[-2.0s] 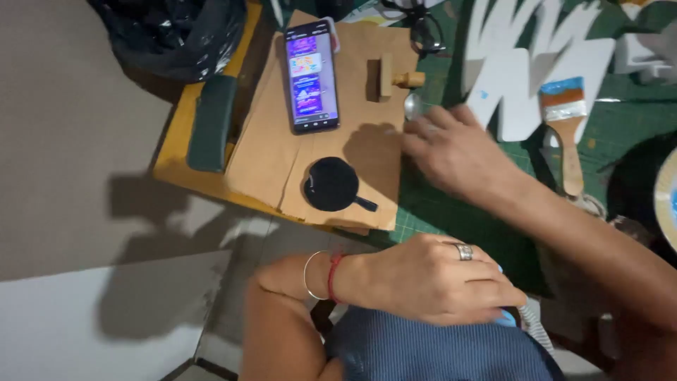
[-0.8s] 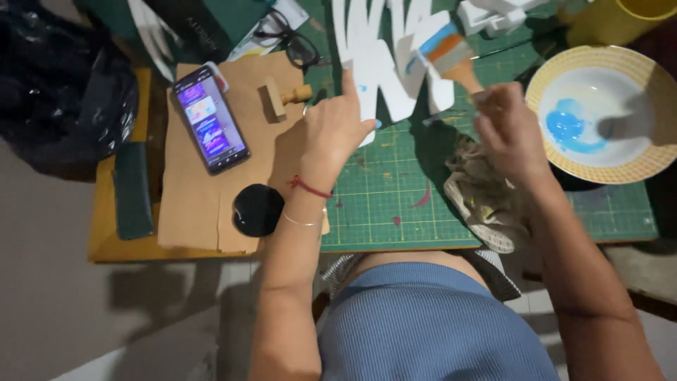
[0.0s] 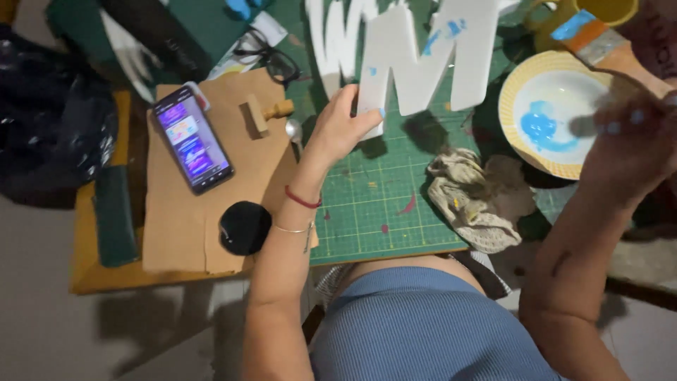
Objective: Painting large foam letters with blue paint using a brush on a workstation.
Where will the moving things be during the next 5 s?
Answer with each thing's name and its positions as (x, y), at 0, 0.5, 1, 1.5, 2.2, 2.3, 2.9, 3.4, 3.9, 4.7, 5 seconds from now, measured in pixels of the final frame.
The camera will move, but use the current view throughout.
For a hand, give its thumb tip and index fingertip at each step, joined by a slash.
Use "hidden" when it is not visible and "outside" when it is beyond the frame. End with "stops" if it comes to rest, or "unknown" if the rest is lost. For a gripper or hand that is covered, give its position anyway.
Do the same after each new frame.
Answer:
white foam letter M: (425, 58) (437, 83) (429, 108) (419, 107) (429, 122) (431, 119) (426, 118) (403, 100) (407, 100) stops
wide wooden paintbrush: (619, 61) (648, 132) (616, 130) (628, 95) (524, 50) (509, 72) (546, 53) (549, 34) (537, 67) (493, 98) (509, 79)
left hand: (378, 115)/(372, 103) (400, 121)/(389, 103) (389, 136)/(379, 124) (378, 143)/(375, 124) (370, 148)/(380, 124) (370, 151)/(377, 127) (366, 154)/(378, 127) (352, 139)/(356, 108) (352, 138)/(356, 109) (356, 143)/(357, 114) (358, 146)/(362, 117)
right hand: (670, 108)/(661, 106) outside (649, 132)/(644, 126) outside (599, 32)/(562, 32) (585, 50)/(544, 51) (630, 38)/(588, 36) (647, 34)/(594, 15) (604, 46)/(587, 43) (543, 98)/(526, 99) (541, 93)/(539, 107)

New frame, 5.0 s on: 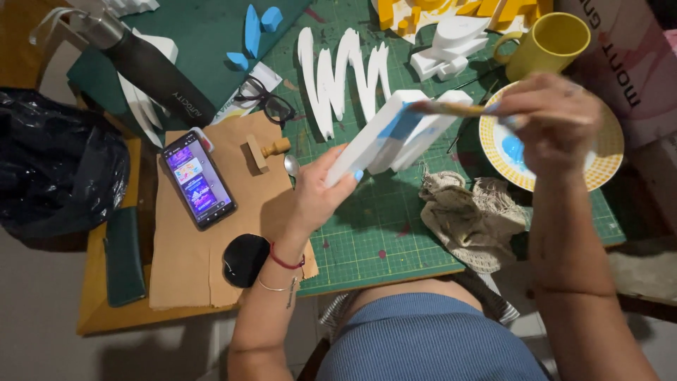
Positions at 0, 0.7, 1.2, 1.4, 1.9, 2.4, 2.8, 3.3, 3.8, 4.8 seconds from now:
white foam letter M: (400, 131) (394, 121) (390, 118) (386, 116) (395, 105) (395, 114) (393, 111) (395, 105) (392, 101) (371, 97)
wide wooden paintbrush: (476, 110) (511, 137) (476, 145) (502, 143) (495, 135) (483, 141) (482, 140) (505, 149) (520, 127) (442, 159)
left hand: (354, 175)/(357, 148) (355, 170)/(358, 148) (348, 168)/(352, 147) (346, 168)/(350, 145) (332, 163)/(339, 139) (340, 164)/(339, 142) (341, 166)/(337, 143) (336, 168)/(332, 139) (341, 166)/(328, 134) (327, 151)/(319, 137)
right hand: (512, 119)/(512, 131) (560, 138)/(543, 136) (503, 143)/(490, 142) (547, 129)/(532, 145) (526, 159)/(514, 152) (500, 183)/(492, 156) (502, 173)/(486, 149) (539, 170)/(516, 158) (570, 141)/(547, 139) (488, 187)/(478, 177)

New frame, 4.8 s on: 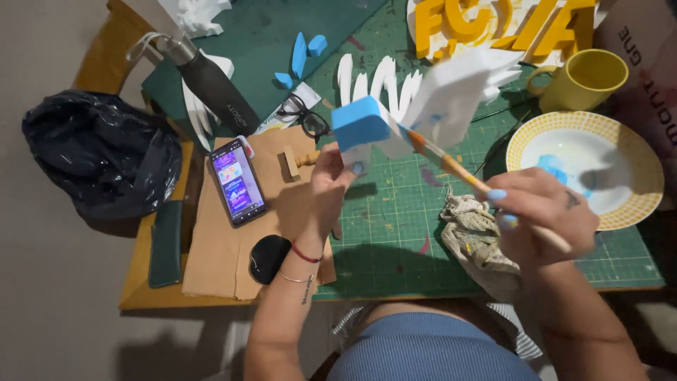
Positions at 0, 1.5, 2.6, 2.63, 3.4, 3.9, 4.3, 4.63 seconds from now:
white foam letter M: (404, 119) (406, 123) (391, 117) (392, 118) (406, 124) (402, 116) (406, 116) (396, 107)
wide wooden paintbrush: (465, 178) (466, 173) (495, 159) (495, 159) (436, 164) (439, 167) (445, 167) (516, 158)
left hand: (358, 165)/(352, 151) (357, 168)/(351, 156) (351, 166)/(347, 156) (351, 167)/(346, 157) (359, 167)/(345, 152) (362, 166)/(346, 149) (362, 166)/(346, 149) (347, 167)/(337, 150)
right hand: (509, 208)/(500, 198) (499, 201)/(489, 190) (533, 198)/(531, 183) (530, 201)/(529, 185) (449, 194)/(443, 183) (453, 202)/(449, 185) (453, 207)/(453, 187) (541, 192)/(544, 172)

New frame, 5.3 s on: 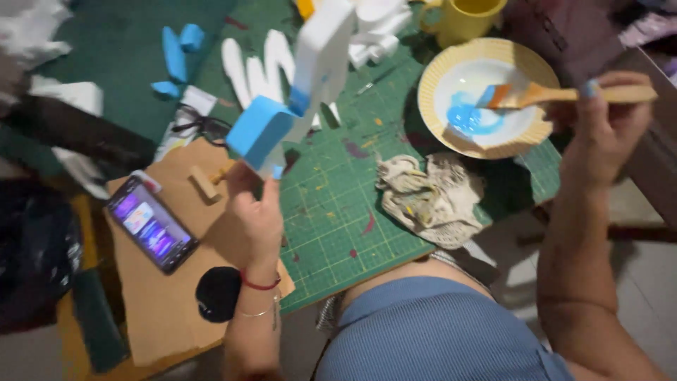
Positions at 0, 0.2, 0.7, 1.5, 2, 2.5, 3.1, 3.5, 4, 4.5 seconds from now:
white foam letter M: (294, 101) (300, 104) (303, 107) (324, 100) (323, 100) (325, 98) (321, 95) (323, 100) stops
wide wooden paintbrush: (550, 95) (538, 101) (515, 109) (402, 164) (369, 164) (379, 157) (418, 144) (404, 149) (398, 143) (379, 133)
left hand: (272, 171)/(253, 158) (276, 172)/(258, 158) (280, 176)/(259, 162) (283, 177)/(259, 159) (284, 181)/(258, 163) (282, 181)/(259, 164) stops
right hand: (590, 86)/(602, 88) (564, 87)/(574, 89) (531, 94)/(529, 104) (405, 205)/(412, 199) (370, 203)/(374, 195) (380, 194)/(386, 189) (428, 180)/(432, 173) (414, 187)/(419, 176) (408, 184)/(412, 170) (383, 167)/(386, 161)

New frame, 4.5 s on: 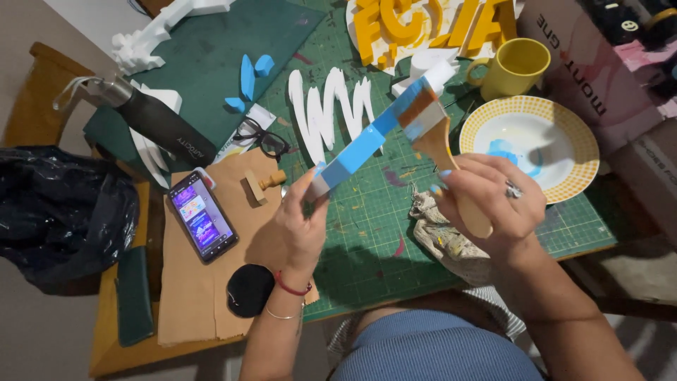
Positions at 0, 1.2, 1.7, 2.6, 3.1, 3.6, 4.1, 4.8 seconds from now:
white foam letter M: (381, 127) (380, 131) (381, 132) (360, 129) (369, 130) (355, 128) (350, 143) (353, 142)
wide wooden paintbrush: (440, 153) (527, 140) (523, 135) (456, 198) (393, 173) (420, 197) (417, 213) (533, 161)
left hand: (328, 191)/(312, 172) (319, 192)/(312, 173) (317, 191)/(313, 174) (319, 186)/(306, 168) (317, 183)/(307, 169) (315, 179)/(300, 166) (316, 187)/(302, 160) (312, 179)/(312, 156)
right hand: (438, 183)/(442, 179) (565, 170)/(561, 157) (546, 160)/(543, 151) (472, 246)/(478, 232) (399, 203)/(392, 198) (426, 228)/(426, 229) (444, 239)/(437, 227) (587, 182)/(563, 162)

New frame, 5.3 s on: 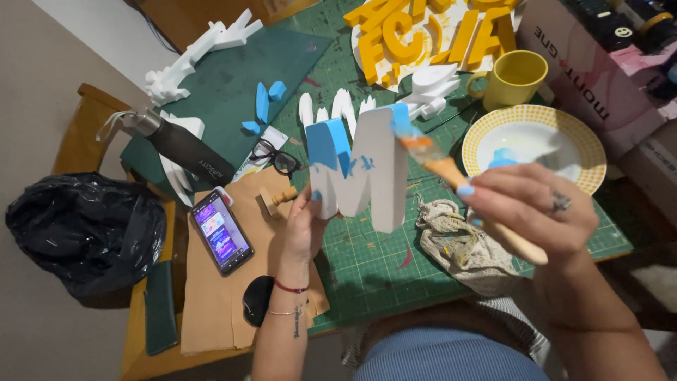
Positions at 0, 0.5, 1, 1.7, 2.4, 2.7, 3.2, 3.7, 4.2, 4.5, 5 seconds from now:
white foam letter M: (358, 167) (353, 165) (350, 162) (345, 152) (341, 146) (350, 153) (336, 147) (323, 136) (325, 137) (330, 137) (324, 136)
wide wooden paintbrush: (460, 182) (457, 202) (503, 177) (443, 131) (440, 140) (443, 137) (451, 129) (444, 142) (435, 148) (427, 158) (442, 159)
left hand: (319, 197)/(324, 172) (317, 197)/(324, 176) (316, 197)/(322, 174) (315, 196)/(328, 175) (315, 196)/(326, 177) (318, 198)/(330, 179) (311, 196)/(327, 173) (305, 193)/(317, 171) (307, 196)/(317, 174) (310, 194)/(319, 175) (303, 194)/(315, 175)
right hand: (471, 206)/(468, 192) (487, 240)/(470, 215) (559, 180)/(559, 173) (481, 122)/(487, 115) (473, 132)/(474, 122) (482, 130)/(484, 117) (490, 120)/(493, 111) (498, 132)/(482, 141) (475, 130)/(468, 141) (464, 147)/(451, 153) (482, 147)/(469, 153)

